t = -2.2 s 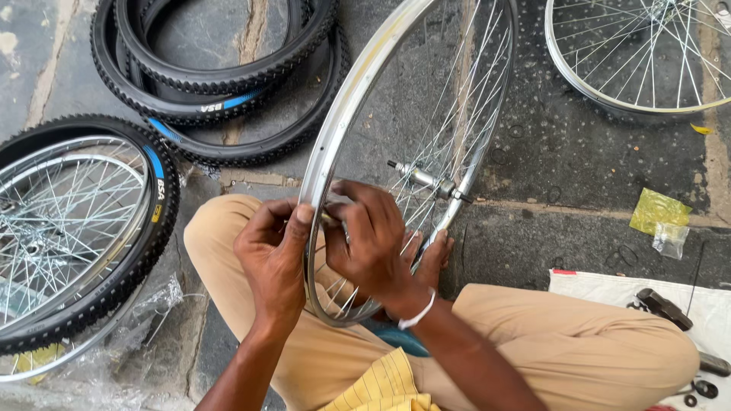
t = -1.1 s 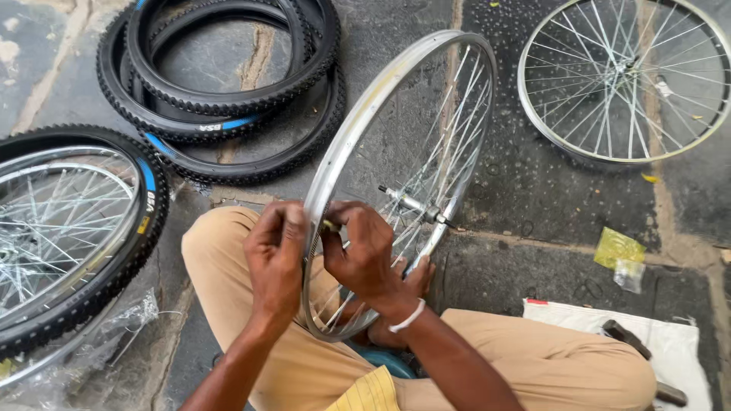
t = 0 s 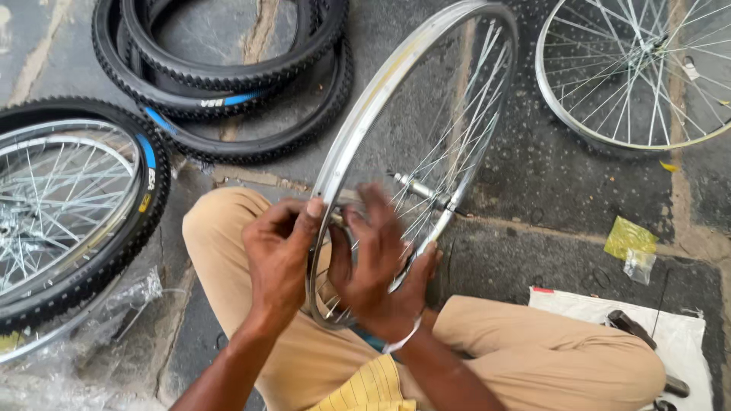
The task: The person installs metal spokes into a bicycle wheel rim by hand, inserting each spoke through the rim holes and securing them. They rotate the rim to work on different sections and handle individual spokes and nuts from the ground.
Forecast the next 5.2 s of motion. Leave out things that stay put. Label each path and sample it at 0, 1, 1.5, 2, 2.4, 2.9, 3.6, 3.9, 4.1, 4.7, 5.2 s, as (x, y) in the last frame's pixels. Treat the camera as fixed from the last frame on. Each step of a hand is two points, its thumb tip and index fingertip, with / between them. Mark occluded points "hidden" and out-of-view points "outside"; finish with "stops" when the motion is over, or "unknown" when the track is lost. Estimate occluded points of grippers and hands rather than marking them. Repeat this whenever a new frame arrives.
silver spoked bicycle wheel: (419, 184) (404, 184) (416, 190) (413, 184) (419, 183) (412, 185) (404, 185) (411, 188) (418, 185) (426, 189) (422, 192)
small round metal spoke key: (339, 216) (346, 204) (332, 216) (327, 215) (333, 211) (333, 212) (366, 195) (343, 210) (343, 210) (354, 210) (351, 213)
left hand: (316, 204)/(324, 217) (312, 154)/(325, 197) (307, 214)/(309, 218) (301, 211)/(313, 207) (307, 205)/(318, 212) (303, 205)/(311, 213) (312, 184)/(314, 220) (317, 200)/(329, 210) (321, 200)/(328, 204) (331, 204)/(340, 216) (324, 207)/(330, 206)
right hand: (337, 229)/(351, 213) (347, 213)/(347, 203) (333, 243)/(322, 200) (327, 228)/(334, 205) (333, 221)/(342, 211) (323, 219)/(330, 195) (360, 202)/(370, 178) (340, 232)/(336, 206) (346, 210)/(356, 203) (344, 236)/(354, 216) (346, 207)/(355, 203)

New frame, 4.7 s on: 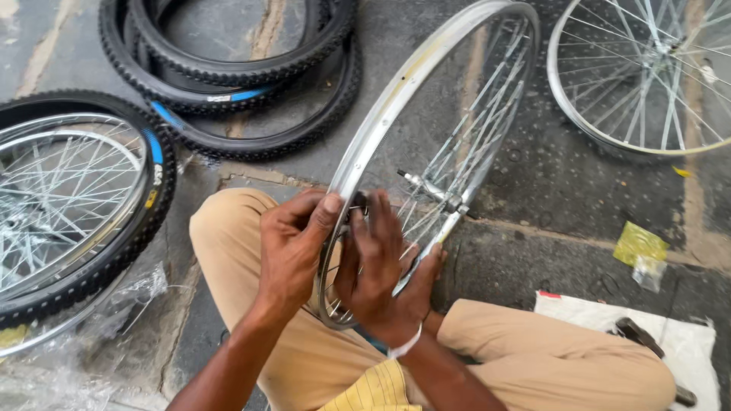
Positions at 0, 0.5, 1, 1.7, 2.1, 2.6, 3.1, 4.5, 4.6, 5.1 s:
silver spoked bicycle wheel: (432, 186) (428, 189) (422, 184) (423, 189) (431, 188) (431, 185) (422, 186) (425, 183) (415, 182) (424, 188)
small round metal spoke key: (358, 207) (355, 210) (375, 198) (346, 222) (352, 222) (344, 225) (383, 206) (364, 207) (370, 203) (363, 202)
left hand: (336, 201)/(344, 213) (328, 204)/(333, 202) (343, 189)/(326, 222) (320, 223)/(330, 224) (328, 221)/(332, 225) (320, 223)/(320, 216) (322, 189)/(321, 227) (293, 208)/(322, 210) (285, 191)/(319, 205) (326, 207)/(328, 226)
right hand: (347, 234)/(358, 213) (350, 204)/(360, 200) (369, 209)/(380, 188) (345, 244)/(350, 219) (344, 240)/(352, 218) (340, 222)/(350, 215) (374, 212)/(389, 191) (366, 211)/(379, 194) (374, 210)/(382, 195) (352, 216)/(355, 189)

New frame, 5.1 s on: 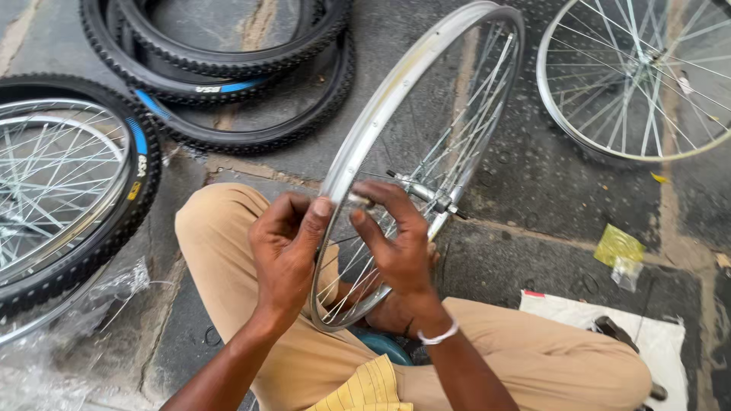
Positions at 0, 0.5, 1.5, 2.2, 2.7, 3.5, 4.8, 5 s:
small round metal spoke key: (360, 200) (354, 203) (384, 226) (390, 197) (383, 228) (390, 226) (406, 234) (408, 237)
left hand: (322, 203)/(323, 222) (324, 207)/(323, 201) (365, 242)/(342, 202) (369, 235)/(356, 196) (365, 248)/(350, 201) (375, 247)/(374, 206) (386, 257)/(365, 217) (380, 263)/(375, 219)
right hand: (348, 213)/(352, 186) (347, 207)/(355, 199) (353, 220)/(376, 203) (385, 212)/(394, 181) (353, 216)/(378, 202) (375, 226)/(390, 199) (366, 225)/(385, 193) (362, 261)/(385, 229)

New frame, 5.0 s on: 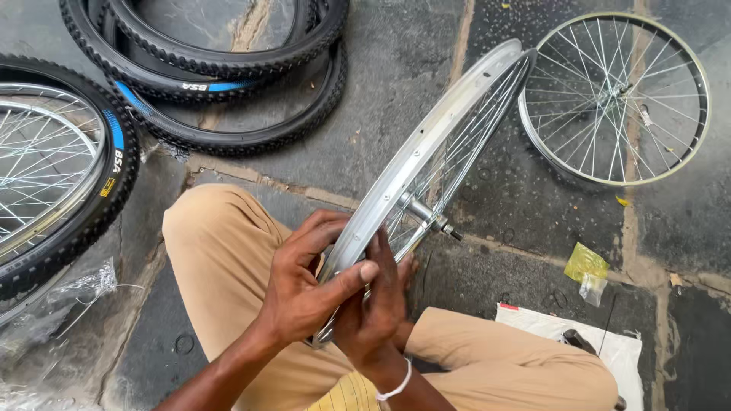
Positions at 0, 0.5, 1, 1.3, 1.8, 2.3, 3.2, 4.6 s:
small round metal spoke key: (393, 245) (399, 254) (405, 263) (390, 258) (368, 249) (369, 238) (372, 250) (394, 260)
left hand: (372, 270)/(366, 226) (370, 255)/(354, 209) (391, 279)/(358, 214) (403, 280)/(398, 226) (361, 271)/(343, 225) (355, 276)/(336, 214) (359, 288)/(361, 246) (391, 277)/(392, 225)
right hand: (352, 267)/(376, 237) (362, 253)/(379, 228) (385, 256)/(405, 218) (377, 266)/(398, 243) (369, 258)/(366, 229) (377, 250)/(381, 231) (356, 278)/(371, 253) (381, 270)/(396, 252)

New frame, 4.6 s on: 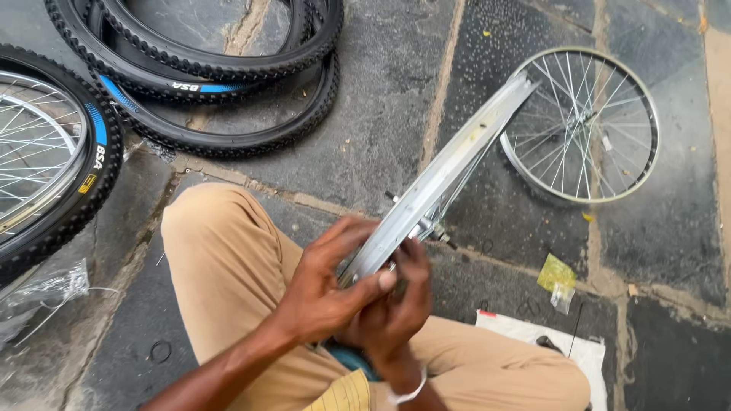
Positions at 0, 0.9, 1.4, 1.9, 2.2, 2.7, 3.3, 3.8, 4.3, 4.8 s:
silver spoked bicycle wheel: (419, 217) (421, 215) (409, 207) (406, 207) (412, 215) (416, 225) (432, 218) (417, 227) (402, 221) (401, 216)
small round metal spoke key: (394, 263) (373, 238) (389, 241) (397, 238) (404, 247) (385, 245) (362, 243) (383, 261) (389, 246) (394, 234)
left hand: (396, 278)/(396, 229) (362, 258)/(341, 210) (375, 255)/(358, 212) (386, 266)/(373, 216) (394, 270)/(378, 211) (368, 236)/(362, 191) (355, 278)/(341, 230) (373, 296)/(376, 253) (385, 292)/(383, 239) (380, 285)/(359, 232)
right hand: (382, 272)/(395, 255) (341, 230)/(371, 212) (353, 226)/(372, 210) (383, 249)/(383, 202) (381, 232)/(406, 217) (352, 252)/(354, 231) (366, 276)/(368, 224) (359, 285)/(385, 261) (359, 283)/(380, 254) (375, 261)/(401, 247)

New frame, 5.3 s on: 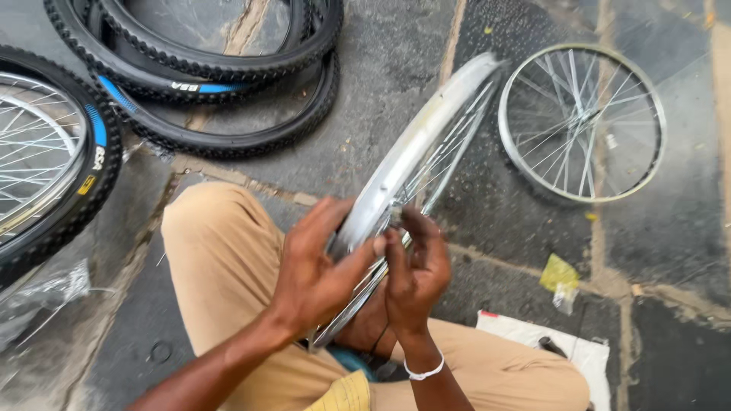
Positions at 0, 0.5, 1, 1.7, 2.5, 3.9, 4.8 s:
silver spoked bicycle wheel: (405, 203) (420, 203) (406, 200) (418, 205) (455, 222) (421, 207) (423, 205)
small round metal spoke key: (396, 217) (392, 250) (395, 247) (403, 253) (473, 207) (484, 194) (483, 196)
left hand: (381, 241)/(369, 209) (376, 268)/(359, 220) (381, 265)/(364, 222) (387, 281)/(368, 227) (479, 228)/(471, 203) (386, 178)/(385, 189) (386, 178)/(386, 183)
right hand: (392, 236)/(408, 214) (353, 243)/(385, 221) (358, 242)/(388, 217) (360, 254)/(396, 227) (495, 197)/(487, 197) (502, 196)/(489, 193) (494, 194)/(482, 187)

